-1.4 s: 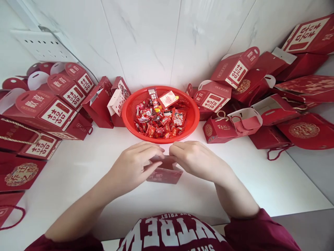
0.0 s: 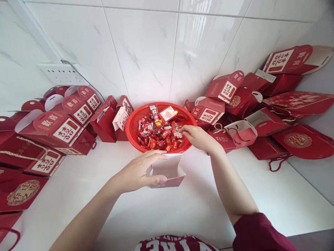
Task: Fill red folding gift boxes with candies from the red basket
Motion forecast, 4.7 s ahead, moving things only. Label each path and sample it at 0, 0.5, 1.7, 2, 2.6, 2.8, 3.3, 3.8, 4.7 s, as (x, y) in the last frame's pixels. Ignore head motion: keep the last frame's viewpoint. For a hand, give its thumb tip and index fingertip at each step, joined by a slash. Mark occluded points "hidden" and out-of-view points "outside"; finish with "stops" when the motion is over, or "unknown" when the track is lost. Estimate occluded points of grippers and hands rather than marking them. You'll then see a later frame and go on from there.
red floral gift box: (168, 172) (167, 170) (167, 167) (166, 172) (166, 168) (166, 168) (162, 166) (161, 166) (165, 165)
handful of wrapped candies: hidden hidden hidden hidden hidden hidden hidden (162, 140) (161, 163)
left hand: (167, 179)/(170, 158) (169, 180)/(169, 156) (168, 181)/(169, 158) (166, 189)/(168, 165) (166, 179)/(169, 160) (166, 179)/(169, 161) (165, 176)/(168, 161) (164, 175)/(169, 161) (166, 182)/(170, 160)

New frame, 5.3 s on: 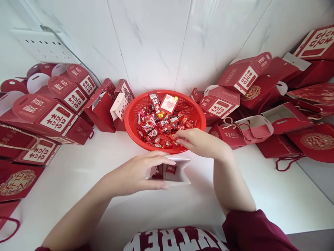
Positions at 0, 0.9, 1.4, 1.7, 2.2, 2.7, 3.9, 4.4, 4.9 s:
red floral gift box: (171, 172) (171, 185) (172, 192) (172, 193) (170, 192) (170, 180) (173, 175) (162, 166) (162, 163)
handful of wrapped candies: hidden hidden hidden (166, 138) (146, 121) (163, 128) (172, 177) hidden hidden
left hand: (171, 189)/(178, 165) (169, 206)/(184, 177) (167, 213)/(186, 184) (167, 216)/(186, 185) (166, 215)/(184, 184) (169, 198)/(180, 169) (169, 197)/(174, 181) (152, 158)/(160, 148) (152, 156)/(164, 156)
right hand: (180, 140)/(176, 144) (159, 134)/(158, 135) (176, 146)/(170, 143) (172, 142)/(166, 141) (143, 121)/(141, 119) (162, 131)/(159, 128) (182, 164)/(178, 159) (179, 165)/(176, 160) (182, 156)/(178, 159)

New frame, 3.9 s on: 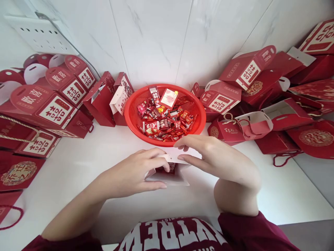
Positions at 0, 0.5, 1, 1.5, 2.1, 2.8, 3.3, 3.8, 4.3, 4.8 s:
red floral gift box: (171, 167) (161, 158) (160, 156) (160, 156) (160, 156) (89, 160) (63, 160) (92, 138) (95, 129) (97, 132)
left hand: (167, 187)/(172, 173) (151, 151)/(159, 141) (151, 149)/(162, 149) (155, 150)/(161, 154) (160, 149)/(163, 151) (61, 151)/(63, 145) (49, 150)/(36, 152) (80, 130)/(77, 133) (81, 121)/(78, 123) (82, 126)/(81, 126)
right hand: (181, 156)/(177, 152) (178, 158)/(175, 153) (180, 149)/(177, 152) (175, 157)/(174, 154) (171, 148)/(173, 153) (183, 146)/(178, 150) (190, 141)/(185, 143) (188, 141)/(184, 144) (187, 140)/(183, 142) (185, 140)/(182, 142)

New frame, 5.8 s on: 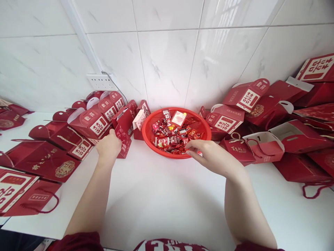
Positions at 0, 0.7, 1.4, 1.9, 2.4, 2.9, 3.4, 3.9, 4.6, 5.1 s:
red gift box with rope handle: (236, 151) (236, 151) (236, 151) (236, 151) (236, 151) (224, 153) (212, 157) (212, 158) (181, 174) (176, 179)
pink gift box with handle: (265, 147) (265, 147) (265, 147) (265, 147) (265, 147) (253, 148) (252, 156) (255, 161) stops
left hand: (113, 138)/(113, 136) (110, 138)/(109, 138) (116, 130)/(108, 122) (166, 163)/(172, 160) (184, 183)/(192, 171) (184, 183)/(191, 171) (179, 183)/(186, 172) (178, 182)/(185, 172) (161, 174)/(170, 157) (173, 189)/(170, 161)
right hand: (190, 151)/(187, 152) (187, 153)/(184, 154) (191, 154)/(187, 153) (244, 147)/(239, 144) (290, 148)/(283, 150) (238, 146)/(239, 148) (250, 143)/(250, 142) (220, 145)/(221, 150) (199, 160)/(190, 161) (184, 173)/(184, 176)

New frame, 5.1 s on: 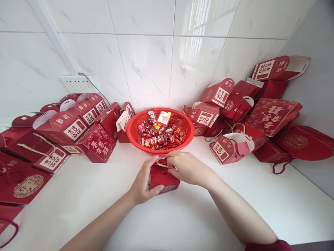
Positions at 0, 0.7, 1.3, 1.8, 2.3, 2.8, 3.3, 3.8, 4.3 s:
red gift box with rope handle: (164, 176) (163, 180) (163, 182) (163, 184) (162, 180) (167, 187) (165, 177) stops
left hand: (162, 186)/(157, 158) (153, 184)/(158, 159) (150, 191)/(158, 163) (148, 192)/(162, 163) (162, 198)/(161, 162) (164, 210)/(165, 168) (163, 195)/(157, 156) stops
right hand: (171, 168)/(171, 171) (175, 176)/(170, 186) (172, 184)/(171, 189) (162, 211)/(172, 197) unknown

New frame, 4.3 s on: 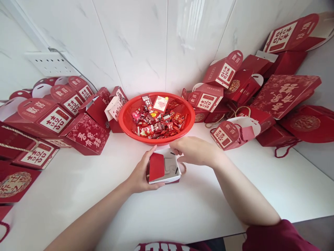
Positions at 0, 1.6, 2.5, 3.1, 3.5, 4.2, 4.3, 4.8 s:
red gift box with rope handle: (164, 167) (155, 166) (163, 168) (165, 163) (163, 160) (159, 158) stops
left hand: (163, 186)/(155, 146) (154, 186)/(161, 156) (163, 186)/(153, 148) (166, 184)/(160, 148) (162, 179)/(158, 148) (158, 175)/(156, 145) stops
right hand: (182, 159)/(180, 158) (150, 187)/(142, 172) (167, 193)/(174, 144) (167, 185)/(175, 141) (167, 182)/(169, 144) (172, 127)/(175, 133) (169, 134)/(171, 137) (165, 120)/(168, 117)

